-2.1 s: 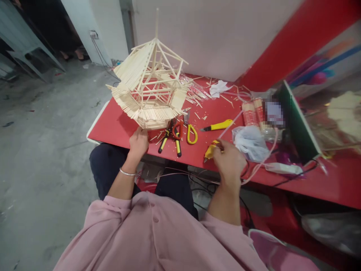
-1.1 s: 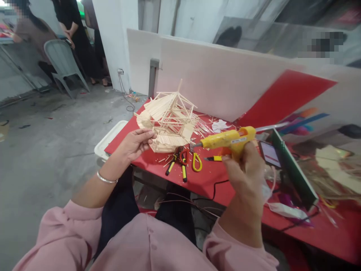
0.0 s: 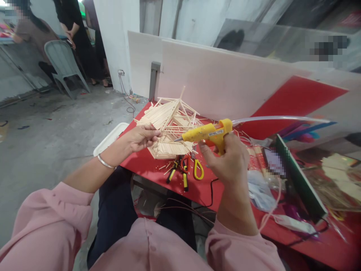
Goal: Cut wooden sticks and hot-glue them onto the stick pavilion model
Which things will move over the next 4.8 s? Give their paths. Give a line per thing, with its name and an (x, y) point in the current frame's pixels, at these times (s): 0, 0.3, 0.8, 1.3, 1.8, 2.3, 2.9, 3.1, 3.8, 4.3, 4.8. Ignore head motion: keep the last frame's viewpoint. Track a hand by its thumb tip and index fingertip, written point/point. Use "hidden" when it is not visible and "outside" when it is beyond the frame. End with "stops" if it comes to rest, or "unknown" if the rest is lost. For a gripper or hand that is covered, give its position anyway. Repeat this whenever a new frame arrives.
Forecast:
yellow hot glue gun: (210, 133) (208, 134) (204, 129) (203, 129) (197, 122) (194, 122) (194, 121) (193, 121) (192, 120) (190, 122) (186, 124)
right hand: (200, 142)/(216, 146) (200, 142)/(213, 145) (194, 137)/(207, 135) (194, 137)/(206, 135) (191, 132)/(206, 121) (190, 130)/(204, 122) (189, 130)/(204, 121) (190, 131)/(203, 121) (190, 131)/(201, 120) (188, 132)/(198, 122) (187, 132)/(195, 123)

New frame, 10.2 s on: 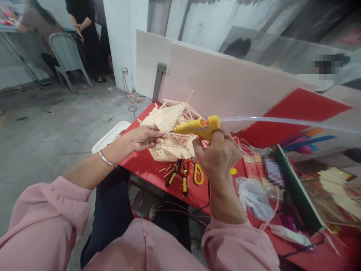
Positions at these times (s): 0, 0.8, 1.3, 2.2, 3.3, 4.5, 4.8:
yellow hot glue gun: (201, 127) (198, 125) (200, 126) (199, 126) (200, 126) (213, 133) (230, 151)
short wooden stick: (167, 133) (168, 133) (167, 134) (168, 134) (168, 134) (151, 132) (173, 159)
left hand: (166, 135)/(161, 133) (164, 133)/(164, 134) (164, 135)/(163, 137) (162, 133)/(163, 135) (163, 135)/(163, 136) (151, 132)/(146, 139) (176, 159)/(167, 165)
right hand: (199, 136)/(210, 128) (197, 134)/(207, 124) (198, 135)/(207, 126) (198, 136)/(206, 127) (199, 136)/(206, 127) (204, 143)/(220, 135) (218, 161)/(236, 156)

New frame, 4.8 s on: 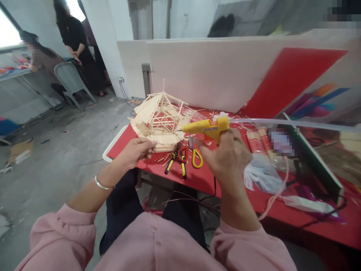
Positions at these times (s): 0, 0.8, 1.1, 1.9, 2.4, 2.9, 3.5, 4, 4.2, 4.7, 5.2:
yellow hot glue gun: (210, 127) (216, 168) (208, 172) (188, 164) (188, 159) (208, 164) (211, 169) (194, 166) (192, 167) (193, 165) (195, 165)
short wooden stick: (156, 144) (179, 170) (180, 164) (152, 139) (147, 137) (152, 141) (191, 156) (184, 156) hidden hidden hidden
left hand: (158, 143)/(153, 150) (181, 167)/(178, 169) (179, 165)/(180, 168) (152, 143)/(152, 139) (146, 139)/(146, 137) (152, 142)/(154, 143) (191, 158)/(192, 155) (178, 158)/(185, 155) (178, 161)/(187, 158) (180, 160)/(187, 159) (182, 160)/(186, 161)
right hand: (200, 138)/(217, 131) (225, 177)/(225, 171) (222, 177)/(215, 171) (203, 170)/(197, 166) (202, 167)/(196, 162) (222, 171)/(215, 165) (223, 175)/(217, 172) (206, 171)/(196, 163) (203, 172)/(194, 163) (203, 172)/(196, 165) (204, 172)/(198, 167)

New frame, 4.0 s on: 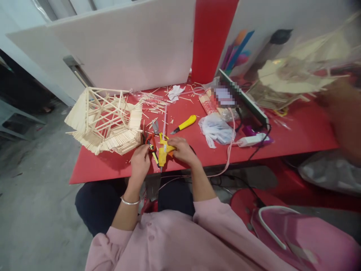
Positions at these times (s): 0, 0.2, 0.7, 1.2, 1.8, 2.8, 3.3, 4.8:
yellow hot glue gun: (164, 151) (162, 153) (161, 152) (159, 151) (159, 152) (162, 153) (178, 146) (168, 157)
short wooden stick: (149, 147) hidden hidden hidden hidden hidden (143, 156) (141, 159)
left hand: (145, 151)/(151, 145) (147, 154)/(154, 147) (149, 152)/(155, 148) (151, 152)/(156, 149) (151, 152)/(156, 149) (152, 153)/(156, 150) (140, 157)/(144, 155) (139, 160)/(143, 158)
right hand: (175, 151)/(165, 147) (173, 152)/(164, 148) (173, 152)/(166, 149) (174, 152)/(168, 150) (174, 152)/(169, 149) (176, 152)/(168, 149) (189, 146)/(184, 145) (162, 150)/(162, 148)

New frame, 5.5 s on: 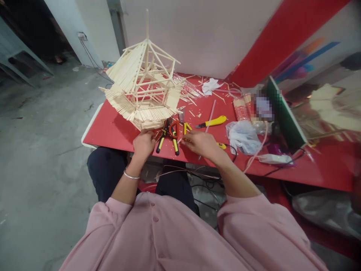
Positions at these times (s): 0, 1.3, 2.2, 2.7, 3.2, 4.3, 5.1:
short wooden stick: (156, 138) hidden (147, 139) (151, 141) (156, 143) (156, 138) (157, 139)
short wooden stick: (180, 141) (159, 143) (158, 144) (169, 141) (160, 141) (159, 135) (160, 136)
left hand: (152, 137)/(154, 137) (149, 137)/(150, 137) (147, 138)/(150, 138) (146, 139)/(148, 141) (154, 143)/(155, 145) (156, 139)/(158, 139) (157, 140)/(160, 142)
right hand: (183, 141)/(184, 141) (159, 141)/(158, 141) (160, 144)/(158, 143) (171, 142)/(168, 142) (160, 139)/(158, 142) (160, 135)/(156, 135) (162, 137)/(157, 138)

